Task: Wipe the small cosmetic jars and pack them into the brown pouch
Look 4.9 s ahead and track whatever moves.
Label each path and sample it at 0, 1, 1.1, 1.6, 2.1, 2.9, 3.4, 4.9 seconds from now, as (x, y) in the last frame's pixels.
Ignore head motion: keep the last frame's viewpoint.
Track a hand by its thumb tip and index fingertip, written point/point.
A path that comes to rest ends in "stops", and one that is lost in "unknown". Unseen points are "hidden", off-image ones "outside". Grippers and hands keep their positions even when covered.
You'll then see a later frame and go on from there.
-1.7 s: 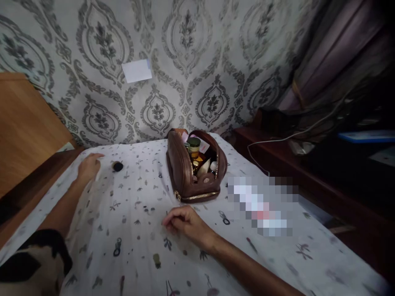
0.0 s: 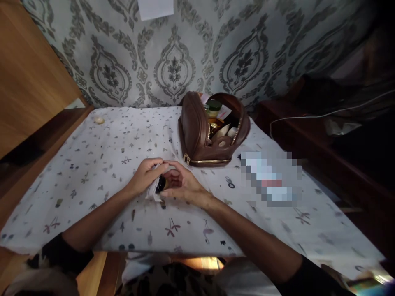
small black jar: (161, 183) (165, 174) (168, 170) (173, 170) (166, 178) (172, 168) (171, 178) (222, 112)
white wipe: (154, 192) (159, 180) (161, 180) (167, 173) (160, 184) (165, 174) (164, 187) (161, 176)
left hand: (171, 163)/(159, 173) (157, 157)/(167, 155) (161, 161)/(167, 154) (178, 182)/(173, 153) (166, 164)/(174, 168) (176, 178)/(170, 157) (167, 169)/(172, 173) (164, 159)/(165, 164)
right hand: (161, 195)/(162, 164) (162, 187)/(168, 166) (165, 181)/(170, 167) (172, 174)/(168, 163) (168, 178)/(164, 167) (173, 171)/(170, 163) (170, 181)/(165, 171) (218, 116)/(221, 109)

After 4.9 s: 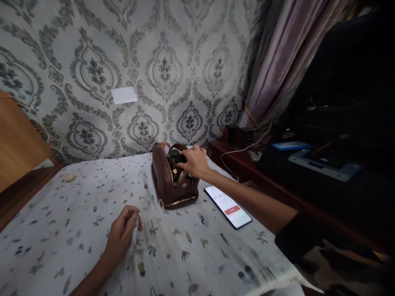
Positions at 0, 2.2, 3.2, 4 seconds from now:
small cream jar with gold lid: (69, 178) (87, 175) (144, 214) (131, 234)
white wipe: (135, 230) (85, 188) (143, 230) hidden
left hand: (137, 211)/(139, 216) (99, 172)/(90, 175) (143, 213)/(145, 206) unknown
right hand: (177, 163)/(179, 158) (135, 226)/(132, 227) (139, 222)/(142, 211) (134, 257)/(133, 227)

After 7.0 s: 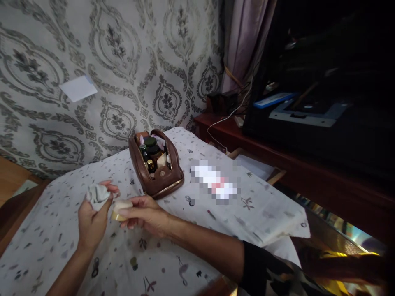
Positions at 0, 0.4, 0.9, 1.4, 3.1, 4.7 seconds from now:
small cream jar with gold lid: (122, 210) (173, 144) (153, 145) (148, 155) hidden hidden
white wipe: (98, 196) (152, 178) (151, 183) (151, 183) (116, 174) hidden
brown leather pouch: (156, 164) (156, 164) (156, 164) (156, 164) (156, 166) (164, 168)
left hand: (114, 191)/(112, 186) (141, 183)/(155, 174) (140, 189)/(155, 176) (142, 188)/(155, 175) (132, 174)/(128, 164) (140, 133)/(138, 135)
right hand: (118, 213)/(116, 211) (166, 147)/(171, 138) (153, 152)/(147, 140) (151, 158)/(147, 156) (174, 144)/(166, 151) (145, 123)/(145, 124)

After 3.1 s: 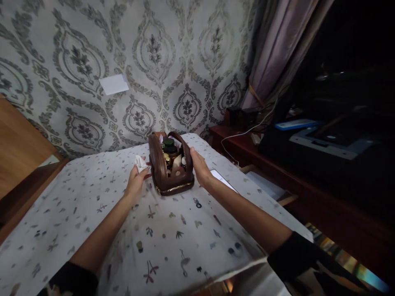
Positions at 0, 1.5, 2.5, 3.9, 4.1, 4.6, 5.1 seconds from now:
white wipe: (141, 164) hidden hidden (109, 203) stops
left hand: (149, 167)/(146, 158) (159, 132)/(157, 134) (161, 129)/(159, 126) (162, 148)/(167, 140) (168, 158)/(167, 149) (173, 167)/(170, 174) (170, 171)/(168, 177)
right hand: (193, 148)/(183, 153) (164, 124)/(164, 125) (166, 130)/(167, 126) (178, 145)/(174, 140) (182, 148)/(181, 141) (183, 163)/(187, 173) (184, 169)/(187, 173)

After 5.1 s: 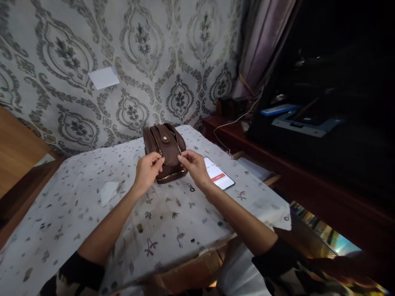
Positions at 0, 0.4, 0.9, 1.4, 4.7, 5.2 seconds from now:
left hand: (164, 159)/(163, 165) (162, 160)/(160, 159) (161, 147)/(154, 138) (149, 122)/(148, 134) unknown
right hand: (176, 156)/(180, 159) (179, 150)/(184, 143) (166, 138)/(169, 133) (169, 149)/(174, 136) (169, 155)/(177, 140) (169, 154)/(177, 140)

